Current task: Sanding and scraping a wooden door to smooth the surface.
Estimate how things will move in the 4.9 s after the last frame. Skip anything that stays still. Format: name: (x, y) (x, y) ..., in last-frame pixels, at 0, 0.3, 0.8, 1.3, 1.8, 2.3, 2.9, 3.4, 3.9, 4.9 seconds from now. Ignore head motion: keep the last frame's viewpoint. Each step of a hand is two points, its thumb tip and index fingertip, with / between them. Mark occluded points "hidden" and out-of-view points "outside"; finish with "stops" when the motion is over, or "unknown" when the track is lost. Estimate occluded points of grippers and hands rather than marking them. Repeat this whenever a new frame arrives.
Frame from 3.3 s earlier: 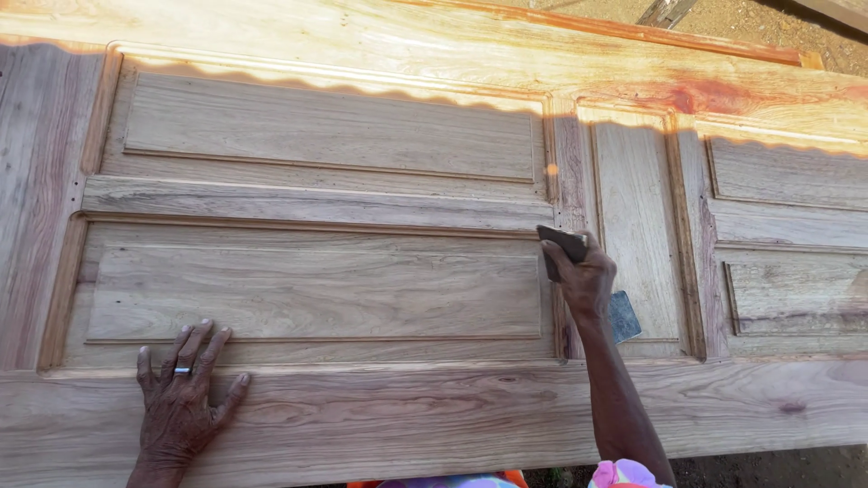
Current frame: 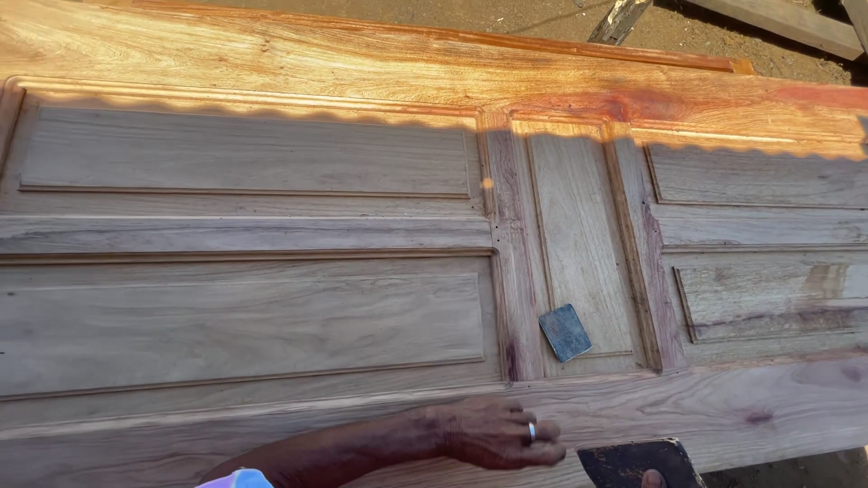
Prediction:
dark folded sandpaper piece: hidden (647, 477) (552, 311) (501, 259) (444, 255) (269, 245) (342, 257) (400, 251) (218, 249) (349, 253)
left hand: (537, 451)/(555, 448) (490, 354)/(490, 304) (375, 403)/(364, 358) (174, 455)/(109, 437) (176, 450)/(106, 434) (159, 452)/(88, 437) outside outside outside outside

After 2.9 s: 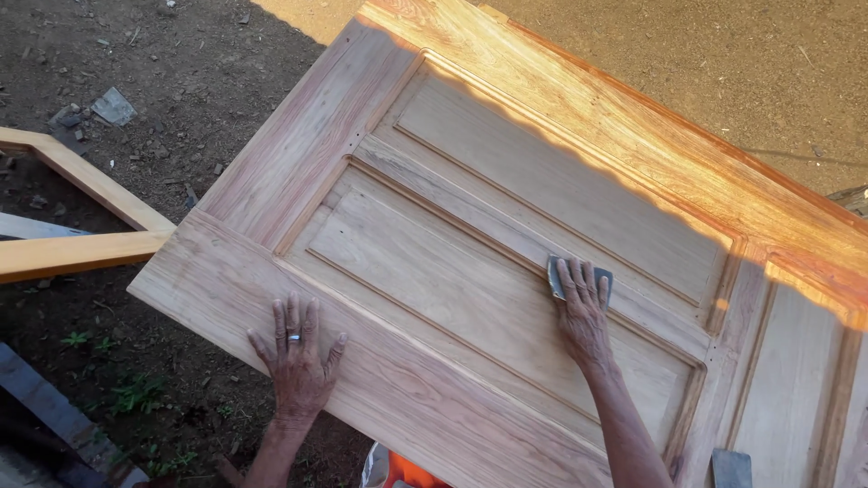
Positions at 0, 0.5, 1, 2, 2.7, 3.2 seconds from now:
dark folded sandpaper piece: (579, 282) (624, 303) (488, 223) (576, 280) (440, 197) (394, 166)
left hand: (343, 338)/(310, 300) (294, 317)/(254, 286) (288, 310)/(250, 279) (289, 311)/(272, 275) (291, 313)/(271, 278) (294, 312)/(265, 276)
right hand: (561, 297)/(562, 262) (604, 316)/(606, 284) (473, 240)/(474, 205) (562, 295)/(563, 260) (420, 217)/(415, 183) (388, 189)/(371, 158)

